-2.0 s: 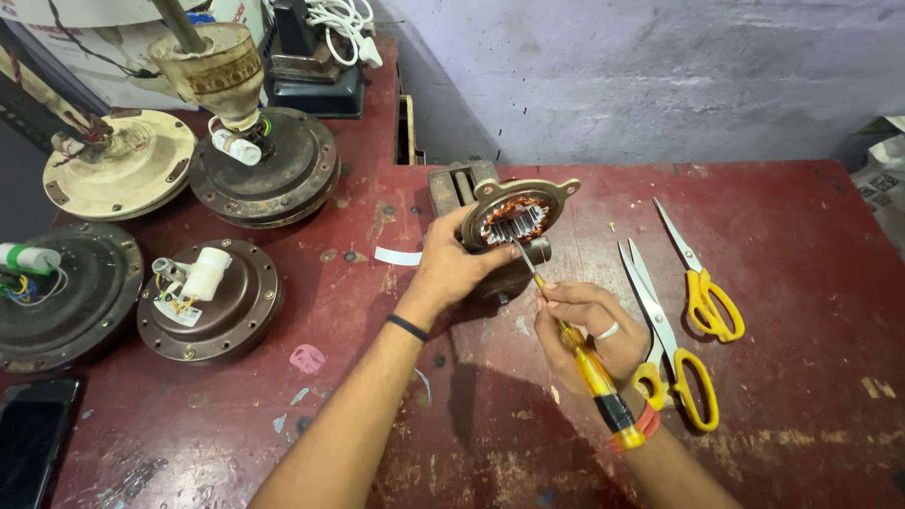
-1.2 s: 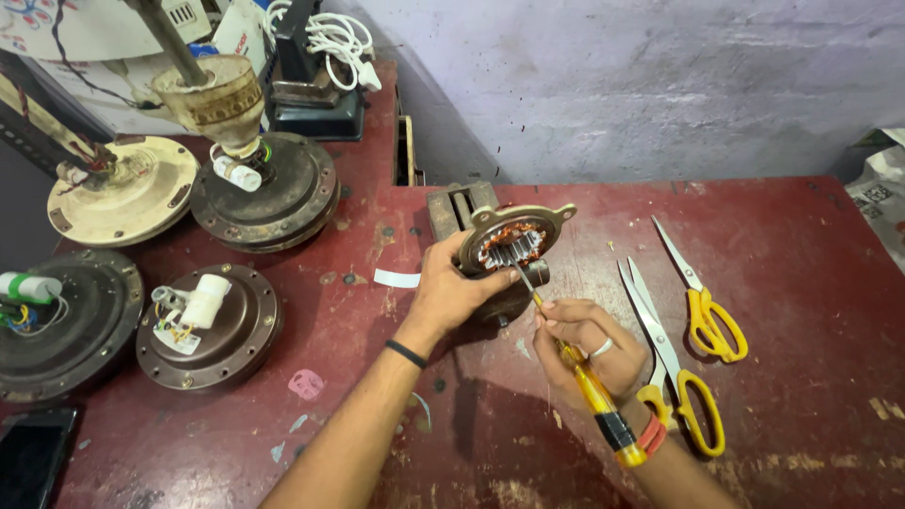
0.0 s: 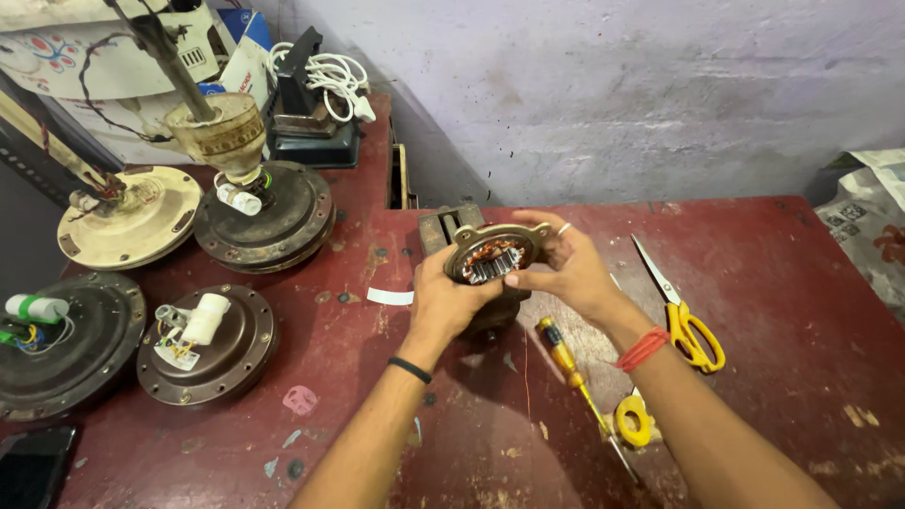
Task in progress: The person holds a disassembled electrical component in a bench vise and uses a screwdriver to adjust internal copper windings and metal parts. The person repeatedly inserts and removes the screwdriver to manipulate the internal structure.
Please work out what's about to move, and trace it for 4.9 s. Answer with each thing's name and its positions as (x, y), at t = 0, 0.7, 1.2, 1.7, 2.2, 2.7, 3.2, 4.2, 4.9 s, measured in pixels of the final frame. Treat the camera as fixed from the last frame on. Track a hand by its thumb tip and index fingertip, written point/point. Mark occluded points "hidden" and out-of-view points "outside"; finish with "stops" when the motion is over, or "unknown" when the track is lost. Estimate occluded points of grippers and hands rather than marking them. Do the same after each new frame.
left hand: (506, 278)/(492, 248) (503, 285)/(488, 238) (503, 280)/(493, 248) (509, 286)/(495, 249) (506, 283)/(495, 249) (495, 325)/(487, 294) (525, 356)/(536, 301) (443, 255)/(470, 242) (504, 276)/(493, 241)
right hand: (512, 284)/(516, 217) (515, 282)/(529, 241) (538, 417)/(540, 414) outside (630, 308)/(630, 300) (535, 318)/(537, 310) (553, 349)/(553, 339) (513, 272)/(516, 277) (528, 300)/(527, 306)

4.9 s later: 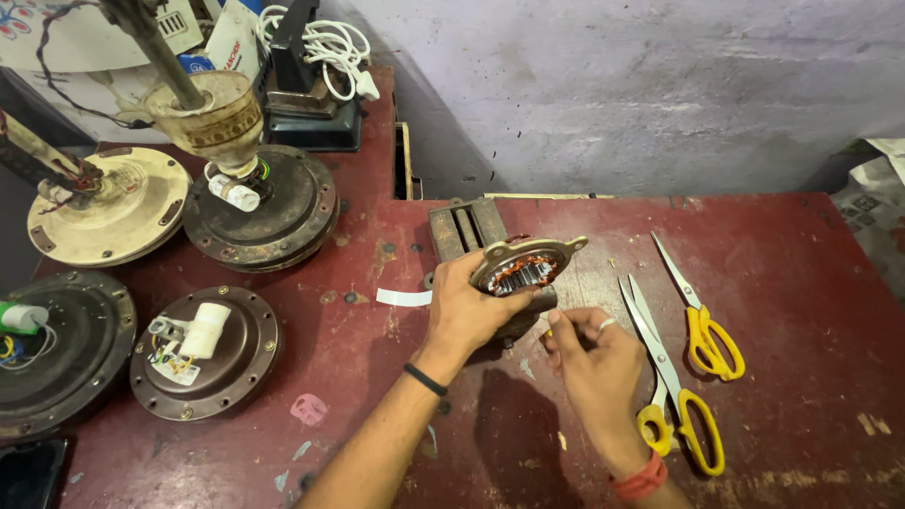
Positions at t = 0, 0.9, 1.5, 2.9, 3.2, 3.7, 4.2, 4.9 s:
left hand: (533, 291)/(520, 252) (553, 301)/(478, 231) (554, 307)/(462, 237) (512, 312)/(505, 259) (486, 287)/(524, 269) (493, 296)/(534, 259) (512, 314)/(514, 272) (534, 295)/(523, 247)
right hand: (555, 314)/(553, 319) (553, 333)/(559, 326) (561, 401)/(552, 386) (561, 293)/(571, 296) (549, 288)/(558, 294) (528, 310)/(535, 295) (531, 306)/(535, 290) (548, 296)/(551, 295)

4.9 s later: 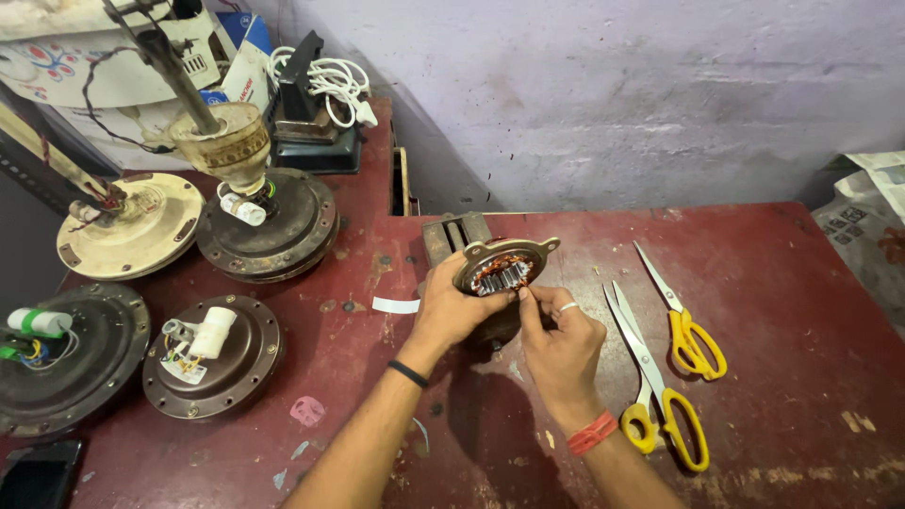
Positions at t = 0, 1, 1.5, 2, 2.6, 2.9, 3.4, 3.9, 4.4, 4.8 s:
left hand: (512, 293)/(502, 250) (517, 294)/(504, 253) (523, 306)/(514, 265) (513, 303)/(508, 263) (508, 300)/(506, 266) (506, 297)/(503, 261) (504, 293)/(501, 262) (507, 294)/(501, 251) (506, 297)/(504, 254) (506, 294)/(506, 261)
right hand: (524, 294)/(528, 293) (549, 325)/(558, 317) (537, 300)/(538, 298) (525, 296)/(535, 304) (548, 353)/(559, 358) (546, 338)/(553, 336) (518, 293)/(519, 245) (520, 288)/(526, 239) (513, 291)/(521, 248) (541, 315)/(546, 311)

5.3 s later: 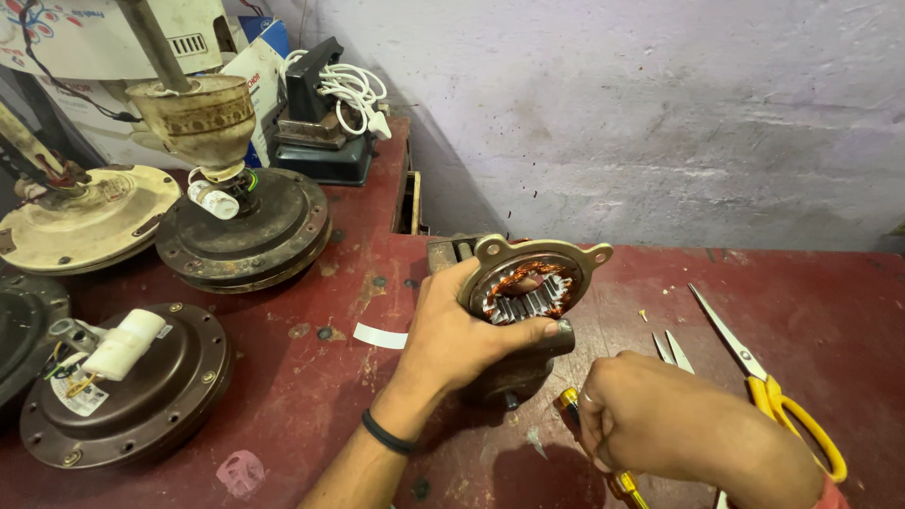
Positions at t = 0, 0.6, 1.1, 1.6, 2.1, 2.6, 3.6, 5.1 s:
left hand: (552, 328)/(535, 271) (556, 322)/(535, 275) (545, 321)/(539, 276) (543, 312)/(538, 271) (531, 300)/(527, 264) (515, 308)/(527, 286) (534, 330)/(533, 284) (536, 318)/(531, 267)
right hand: (610, 457)/(604, 455) (579, 407)/(583, 414) (582, 341)/(579, 343) (548, 319)/(561, 312) (550, 331)/(552, 313) (544, 324)/(552, 300) (569, 334)/(572, 322) (548, 316)/(559, 258)

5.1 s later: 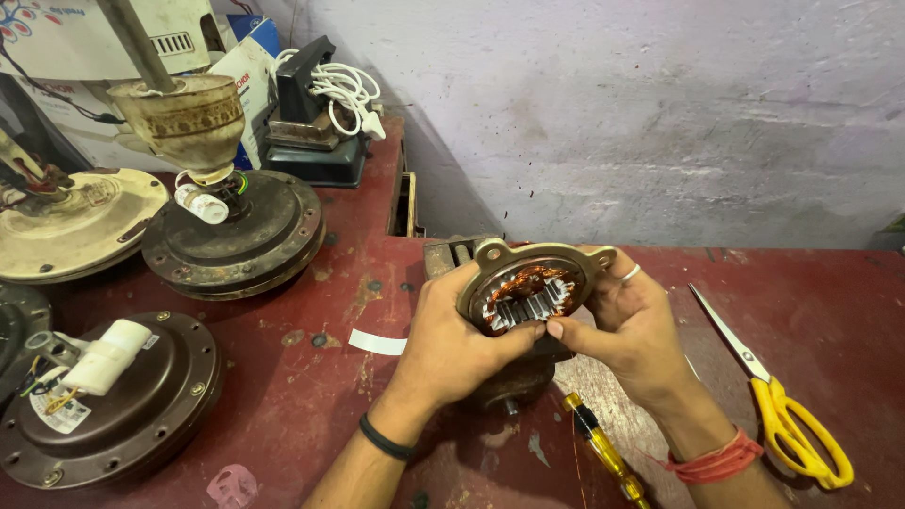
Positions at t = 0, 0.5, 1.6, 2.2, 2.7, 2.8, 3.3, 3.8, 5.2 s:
yellow-handled screwdriver: (629, 484) (629, 484) (629, 484) (629, 484) (629, 484) (629, 484) (629, 484) (629, 484) (717, 472)
thin copper wire strand: (575, 445) (573, 445) hidden hidden (576, 357) (579, 355) (563, 358) hidden hidden
left hand: (541, 328)/(535, 274) (543, 330)/(541, 284) (549, 337)/(544, 290) (546, 339)/(541, 295) (561, 336)/(539, 293) (559, 336)/(539, 294) (549, 339)/(545, 286) (534, 336)/(537, 286) (566, 321)/(537, 263)
right hand: (551, 324)/(563, 264) (555, 328)/(574, 264) (602, 499)/(611, 494) (566, 388)/(606, 388) (613, 442)/(625, 442) (633, 446)/(636, 450) (554, 336)/(556, 262) (565, 343)/(572, 281) (647, 397)/(676, 390)

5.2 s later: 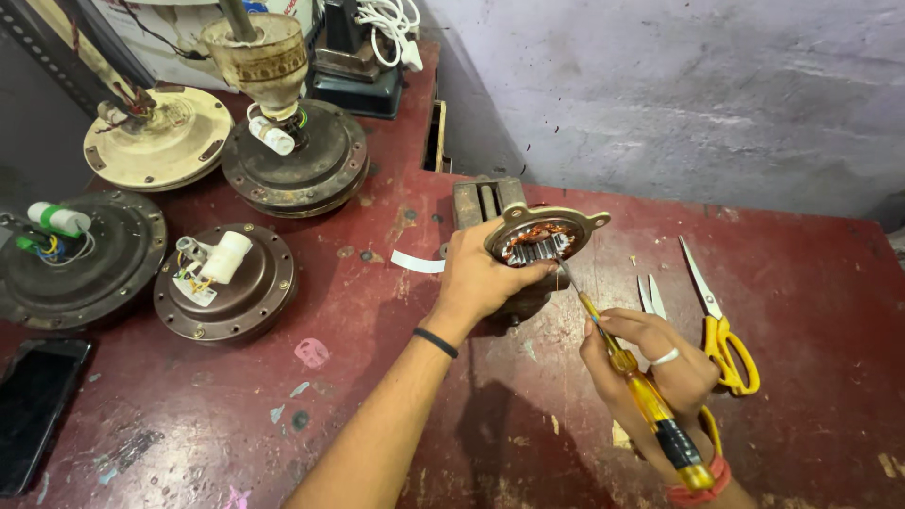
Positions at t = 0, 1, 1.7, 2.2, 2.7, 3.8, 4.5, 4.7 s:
yellow-handled screwdriver: (628, 370) (607, 387) (598, 376) (608, 395) (605, 386) (621, 343) (581, 355) (581, 355)
right hand: (593, 322)/(610, 320) (575, 334)/(585, 331) (572, 322)/(586, 327) (575, 340)/(587, 341) (570, 334)/(580, 335) (605, 345)/(629, 332) (559, 275)/(572, 221) (557, 275)/(577, 228)

